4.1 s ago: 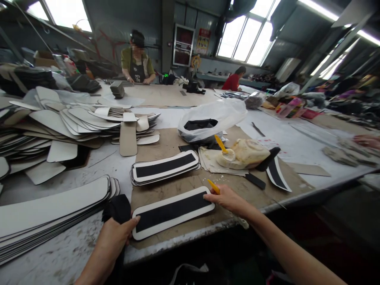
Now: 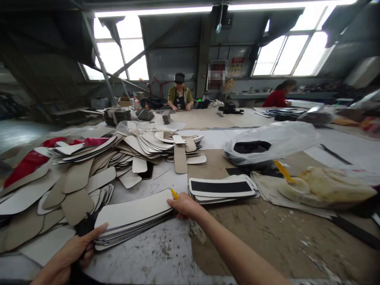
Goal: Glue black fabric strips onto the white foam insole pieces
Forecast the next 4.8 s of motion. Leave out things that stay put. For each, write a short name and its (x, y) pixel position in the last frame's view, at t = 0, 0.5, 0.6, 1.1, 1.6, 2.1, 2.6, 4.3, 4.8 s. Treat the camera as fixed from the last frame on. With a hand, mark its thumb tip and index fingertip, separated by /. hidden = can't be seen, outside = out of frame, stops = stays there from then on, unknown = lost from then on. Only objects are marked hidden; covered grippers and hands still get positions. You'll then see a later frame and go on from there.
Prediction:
yellow-handled glue brush: (176, 197) (183, 200) (185, 201) (294, 240) (297, 225) (301, 239) (301, 222) (363, 203) (321, 176)
bunch of black fabric strips: (85, 230) (125, 233) (136, 235) (178, 239) (189, 218) (192, 225) (198, 220) hidden hidden
stack of white foam insoles: (134, 218) (142, 223) (146, 225) (242, 246) (250, 235) (250, 235) (255, 240) (248, 241) (248, 241)

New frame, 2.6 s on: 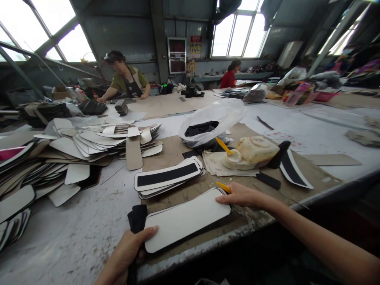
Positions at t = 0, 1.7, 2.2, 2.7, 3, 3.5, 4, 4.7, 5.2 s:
yellow-handled glue brush: (227, 189) (257, 165) (241, 146) (262, 157) (192, 215) (229, 205) (194, 238) (225, 209) (245, 212)
bunch of black fabric strips: (138, 219) hidden hidden hidden (130, 233) (129, 234) (128, 235) (127, 236) (94, 256)
right hand: (217, 199)/(228, 203) (242, 165)/(244, 165) (236, 148)/(234, 149) (251, 157)/(253, 158) (190, 211)/(193, 212) (222, 203)/(220, 201) (189, 238)/(184, 236) (220, 208)/(218, 205) (232, 210)/(227, 206)

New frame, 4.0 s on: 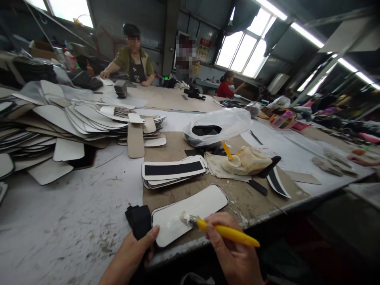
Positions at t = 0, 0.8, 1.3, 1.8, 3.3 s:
yellow-handled glue brush: (218, 230) (238, 206) (271, 209) (191, 247) (254, 199)
bunch of black fabric strips: (139, 223) (138, 224) (109, 241) (153, 279) outside
right hand: (212, 229)/(208, 227) (234, 205)/(231, 202) (258, 206)/(251, 203) (165, 259)/(175, 273) (231, 212)/(232, 212)

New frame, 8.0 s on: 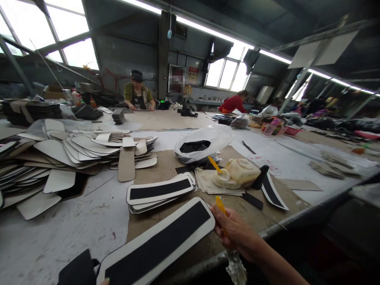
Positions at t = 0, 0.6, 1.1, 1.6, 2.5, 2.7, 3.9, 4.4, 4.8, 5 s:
yellow-handled glue brush: (223, 215) (226, 220) (223, 218) (220, 226) (227, 236) (226, 237) (226, 243) (225, 237) (219, 232) (218, 227)
stack of white foam insoles: (157, 249) (160, 242) (168, 252) (163, 253) (171, 227) stops
white foam insole piece: (157, 247) (160, 241) (167, 248) (162, 250) (170, 256) (170, 258) (170, 260) (162, 254) (165, 253) (168, 246)
black fabric strip: (157, 246) (160, 240) (168, 247) (162, 249) (171, 255) (171, 256) (170, 258) (162, 253) (165, 251) (169, 245)
right hand: (212, 204)/(215, 223) (213, 205)/(217, 222) (204, 214)/(215, 224) (202, 218)/(210, 226) (209, 228)/(214, 237) (208, 229)/(214, 238) (212, 226)/(222, 241) (211, 222)/(218, 235) (206, 220)/(213, 230) (202, 222)/(209, 229)

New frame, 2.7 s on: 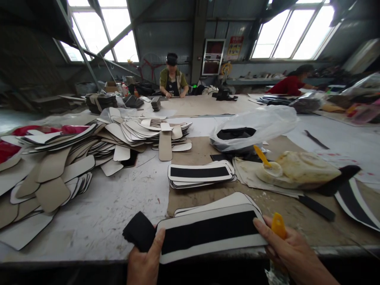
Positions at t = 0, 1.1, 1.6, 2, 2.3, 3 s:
yellow-handled glue brush: (278, 234) (278, 240) (277, 234) (267, 226) (265, 221) (260, 193)
bunch of black fabric strips: (140, 231) (149, 229) (147, 228) (145, 228) (144, 227) hidden
stack of white foam insoles: (211, 207) (212, 207) (212, 205) (208, 206) (209, 205) (212, 217)
white foam insole piece: (210, 232) (211, 234) (201, 226) (203, 227) (207, 222) (198, 191)
black fabric strip: (210, 231) (210, 232) (201, 226) (203, 225) (207, 222) (198, 190)
left hand: (162, 226)/(158, 225) (165, 232)/(167, 231) unknown
right hand: (253, 220)/(258, 230) (260, 218)/(270, 236) (259, 214)/(265, 229) (250, 210)/(257, 223) (244, 211)/(250, 221) (238, 177)/(248, 188)

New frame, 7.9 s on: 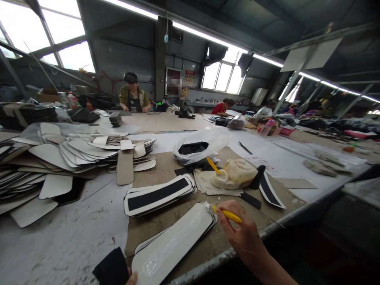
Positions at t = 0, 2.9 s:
yellow-handled glue brush: (226, 213) (201, 229)
right hand: (220, 212)/(217, 211) (191, 233)/(200, 242)

